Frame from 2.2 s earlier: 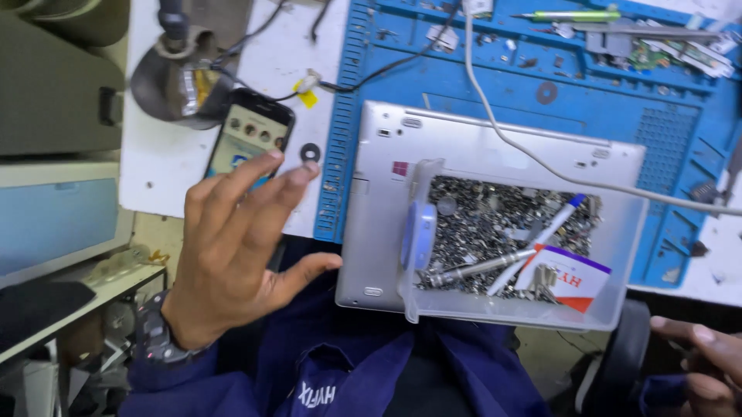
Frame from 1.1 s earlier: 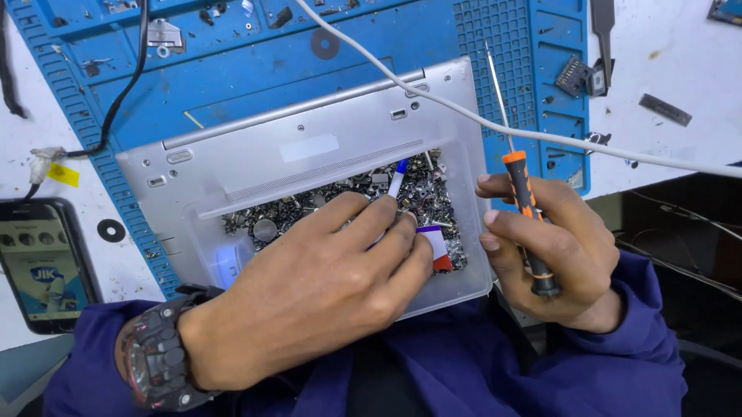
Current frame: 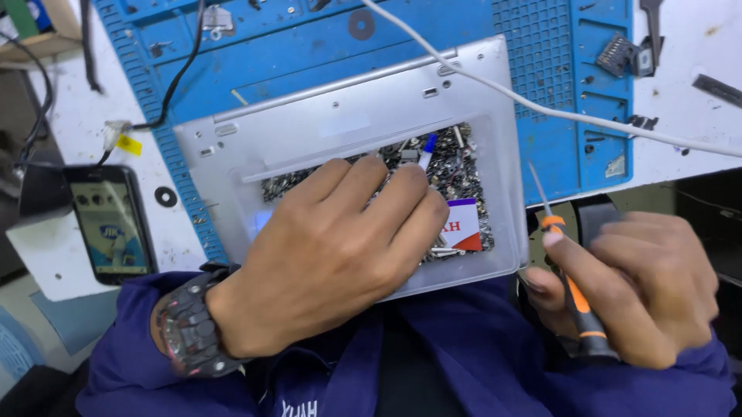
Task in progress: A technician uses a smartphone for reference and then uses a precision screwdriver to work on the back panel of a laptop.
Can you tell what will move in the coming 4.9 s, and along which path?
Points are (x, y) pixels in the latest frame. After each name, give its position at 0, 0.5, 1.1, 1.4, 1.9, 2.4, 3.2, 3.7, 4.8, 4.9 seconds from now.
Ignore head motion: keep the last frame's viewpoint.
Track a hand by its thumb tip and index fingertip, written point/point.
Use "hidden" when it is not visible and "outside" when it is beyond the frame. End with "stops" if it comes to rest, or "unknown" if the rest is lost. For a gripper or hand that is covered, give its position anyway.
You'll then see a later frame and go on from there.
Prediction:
orange and black screwdriver: (568, 272) (637, 311) (576, 348) (615, 349) (427, 366) (429, 385) (427, 380) (429, 371) outside (420, 416)
tiny screw: hidden (199, 365) (226, 346) (208, 346) (219, 336) (231, 334) (231, 337) hidden (221, 342) (221, 342)
left hand: (412, 179)/(396, 218) (206, 374)/(198, 371) (226, 346)/(223, 347) (208, 346)/(203, 350) (218, 333)/(210, 340) (236, 331)/(224, 341) (224, 334)/(226, 343) (235, 330)/(221, 340) (217, 339)/(214, 340) (217, 340)/(215, 340)
right hand: (529, 265)/(537, 232) (566, 337)/(581, 280) (504, 365)/(513, 323) (549, 315)/(551, 296) (346, 377)/(353, 336) (348, 396)/(353, 358) (346, 397)/(351, 355) (359, 376)/(348, 356) outside outside

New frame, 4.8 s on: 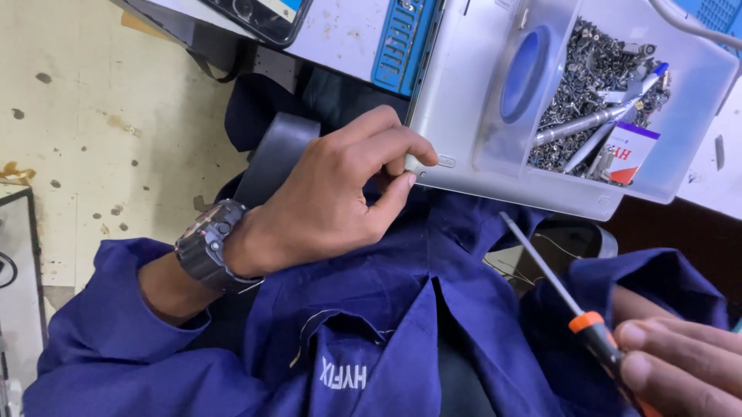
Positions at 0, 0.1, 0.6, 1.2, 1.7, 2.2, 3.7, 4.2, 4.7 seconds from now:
clear plastic box of screws: (603, 104) (603, 104) (603, 104) (603, 104) (603, 104) (603, 104) outside outside outside
orange and black screwdriver: (589, 327) (543, 327) (617, 311) (709, 136) outside outside outside stops
left hand: (404, 172)/(429, 166) (403, 174)/(427, 168) (416, 179)/(425, 180) (441, 174)/(447, 168) (437, 187)/(441, 181) (442, 185)/(445, 180) (430, 183)/(429, 173) (436, 191)/(437, 179) (429, 199)/(435, 183)
right hand: (606, 391)/(605, 358) (600, 371)/(599, 337) (649, 402)/(696, 377) outside outside outside outside outside outside

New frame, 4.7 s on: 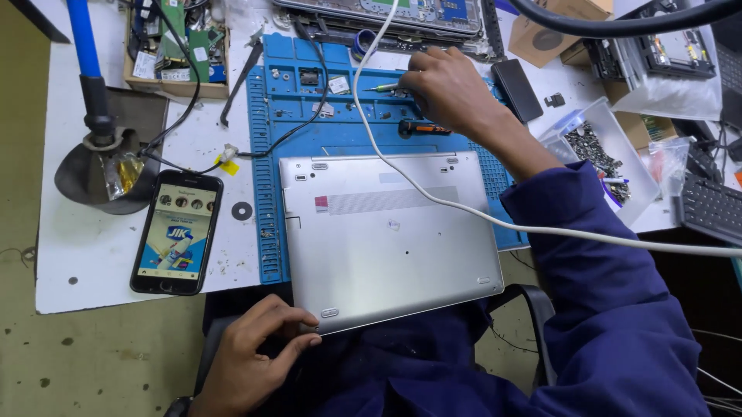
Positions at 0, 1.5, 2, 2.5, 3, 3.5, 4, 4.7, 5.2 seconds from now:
green precision screwdriver: (388, 88) (324, 360) (319, 355) (304, 347) (295, 345) (345, 362) (536, 255) (482, 154) (486, 161)
left hand: (319, 337)/(315, 325) (296, 325)/(293, 314) (289, 319)/(291, 311) (285, 318)/(286, 314) (281, 314)/(284, 315) (287, 317)/(289, 319) (308, 321)/(302, 321) (298, 314)/(293, 318) unknown
right hand: (412, 84)/(408, 89) (306, 378)/(315, 353) (299, 367)/(306, 346) (295, 365)/(292, 354) (295, 357)/(280, 358) (325, 397)/(338, 364) (522, 239)/(532, 245) (485, 176)/(483, 166) (606, 139)/(604, 130)

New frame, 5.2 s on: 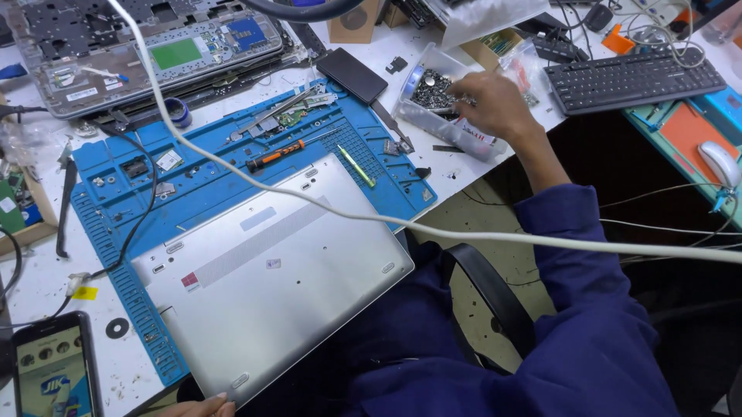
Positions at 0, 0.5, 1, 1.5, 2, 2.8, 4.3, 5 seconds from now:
clear plastic box of screws: (454, 104) (454, 104) (454, 104) (454, 104) (464, 106) (321, 266) (308, 267) (308, 267)
silver metal bit screwdriver: (461, 98) (496, 59) (375, 247) (288, 336) (241, 363) (254, 382) (407, 232) (425, 220)
right hand: (455, 98)/(450, 91) (486, 78)/(491, 68) (380, 263)/(353, 201) (399, 186)/(409, 156) (453, 143)/(458, 136) (339, 297)/(343, 295) (373, 224)/(376, 218) (396, 218)/(403, 200)

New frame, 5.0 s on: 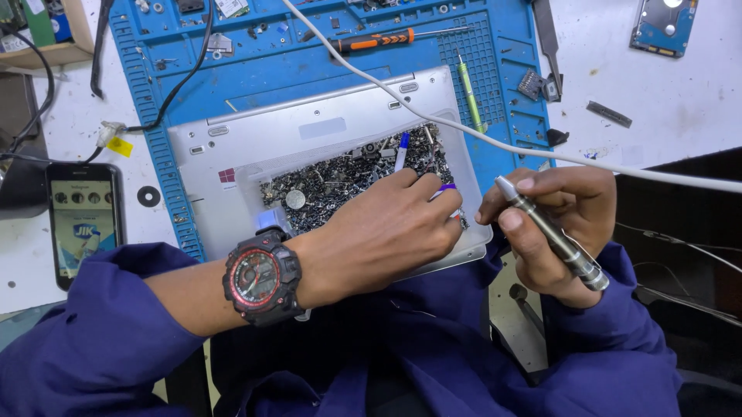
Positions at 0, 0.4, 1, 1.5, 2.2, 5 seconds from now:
silver metal bit screwdriver: (552, 235) (543, 228) (536, 222) (529, 220) (523, 214) hidden
left hand: (439, 220)/(423, 237) (422, 214)/(410, 232) (409, 198)/(401, 221) (414, 202)/(404, 229) (429, 218)/(411, 241) (239, 332)/(241, 331)
right hand: (507, 212)/(531, 187) (502, 202)/(530, 180) (493, 198)/(520, 178) (484, 198)/(510, 178) (480, 196)/(498, 172) unknown

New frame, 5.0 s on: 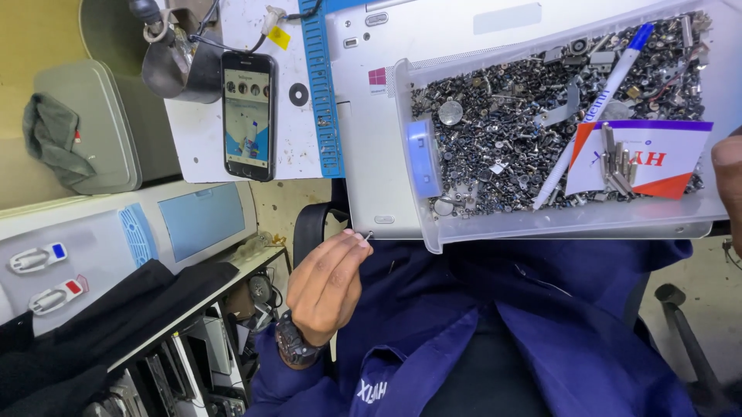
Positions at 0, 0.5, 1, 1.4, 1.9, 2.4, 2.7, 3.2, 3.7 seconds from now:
silver metal bit screwdriver: hidden hidden hidden hidden hidden hidden outside (529, 415) outside
small screwdriver bit: (366, 236) (366, 238) (367, 240) (368, 240) (368, 242) (368, 281) (392, 302) (446, 348) hidden
left hand: (362, 246)/(364, 245) (361, 249)/(363, 248) (372, 246)/(364, 246) (380, 243)/(364, 246) (388, 238)/(364, 248) (383, 288)/(356, 282) (445, 356)/(419, 341) (430, 353)/(427, 347) (367, 358)/(370, 368)

